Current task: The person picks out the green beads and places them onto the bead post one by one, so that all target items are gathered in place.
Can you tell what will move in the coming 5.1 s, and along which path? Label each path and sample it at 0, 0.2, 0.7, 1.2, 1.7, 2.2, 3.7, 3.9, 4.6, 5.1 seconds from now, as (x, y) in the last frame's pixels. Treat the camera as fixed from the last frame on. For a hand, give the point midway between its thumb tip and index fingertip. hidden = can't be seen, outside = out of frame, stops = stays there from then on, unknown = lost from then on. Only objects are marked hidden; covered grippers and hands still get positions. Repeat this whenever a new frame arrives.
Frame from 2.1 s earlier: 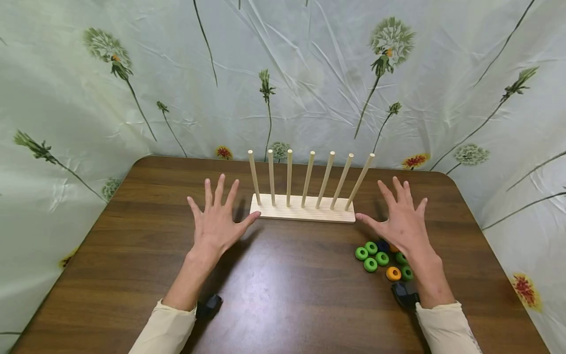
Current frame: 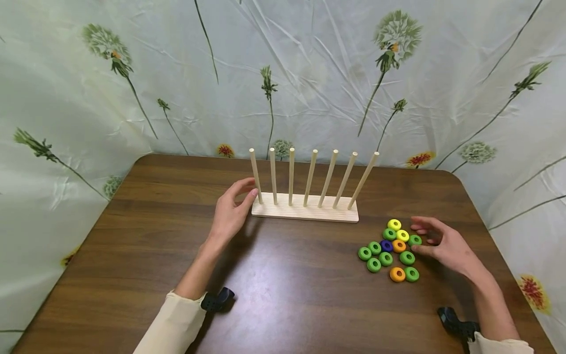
green wooden bead: (415, 240) (414, 240) (413, 232) (408, 220) (401, 206) (396, 197) (383, 176) (386, 170) (386, 159) (381, 154)
right hand: (410, 234) (409, 238) (410, 231) (404, 221) (398, 208) (394, 198) (382, 177) (386, 171) (387, 159) (381, 153)

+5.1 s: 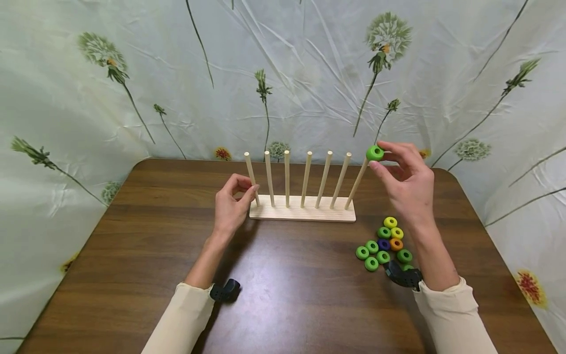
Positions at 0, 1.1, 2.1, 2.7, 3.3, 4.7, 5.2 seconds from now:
green wooden bead: (375, 153) (346, 207) stops
green wooden bead: (384, 233) (384, 233) (384, 233) (384, 233) (384, 233) (382, 229) (391, 214)
right hand: (374, 153) (378, 171) (383, 209) (380, 223) (383, 229) (382, 228) (391, 214)

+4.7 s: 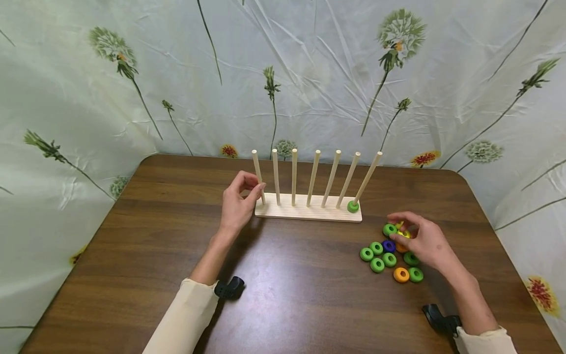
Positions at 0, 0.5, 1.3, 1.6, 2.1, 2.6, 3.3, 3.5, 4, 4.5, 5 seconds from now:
green wooden bead: (389, 230) (399, 216) (404, 198) (401, 194) (399, 186) (400, 177) (399, 168) (398, 163) (394, 156) (388, 152) (383, 152)
right hand: (389, 229) (399, 216) (403, 198) (402, 193) (400, 188) (400, 180) (401, 169) (400, 165) (397, 156) (390, 153) (385, 152)

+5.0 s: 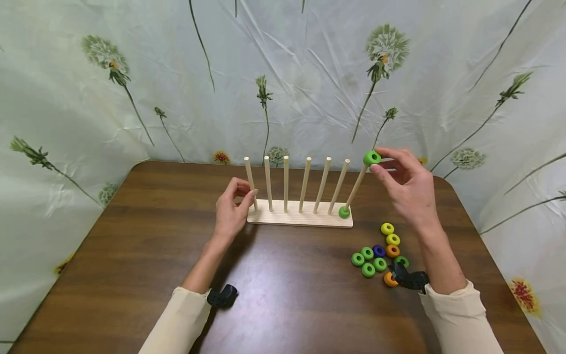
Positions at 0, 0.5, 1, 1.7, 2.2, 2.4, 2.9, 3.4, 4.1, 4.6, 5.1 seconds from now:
green wooden bead: (371, 158) (346, 208) stops
green wooden bead: (357, 260) (357, 260) (357, 260) (357, 260) (357, 260) (357, 260) (357, 260) (357, 260) (357, 258) (356, 255) (360, 238)
right hand: (373, 158) (372, 164) (374, 182) (371, 205) (365, 221) (363, 226) (358, 236) (353, 248) (350, 256) (350, 255) (356, 235)

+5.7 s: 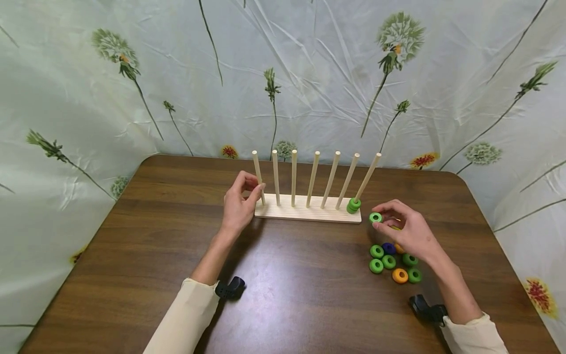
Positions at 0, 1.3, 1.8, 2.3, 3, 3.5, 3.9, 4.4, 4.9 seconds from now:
green wooden bead: (375, 218) (386, 186) (390, 179) (392, 169) (387, 156) (384, 154) (370, 172) (356, 198) (356, 198)
right hand: (372, 220) (388, 186) (392, 179) (396, 169) (391, 157) (387, 155) (383, 154) (384, 170) (385, 190)

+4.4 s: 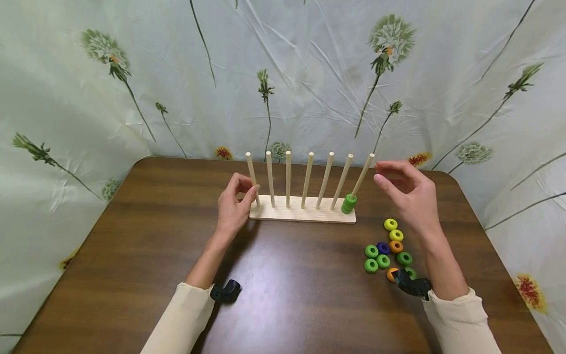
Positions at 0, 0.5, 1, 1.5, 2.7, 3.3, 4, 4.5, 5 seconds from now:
green wooden bead: (371, 251) (371, 251) (371, 251) (371, 251) (371, 251) (371, 251) (368, 246) (371, 227) (377, 213)
right hand: (378, 170) (378, 190) (375, 210) (370, 220) (366, 242) (366, 247) (364, 244) (370, 222) (375, 214)

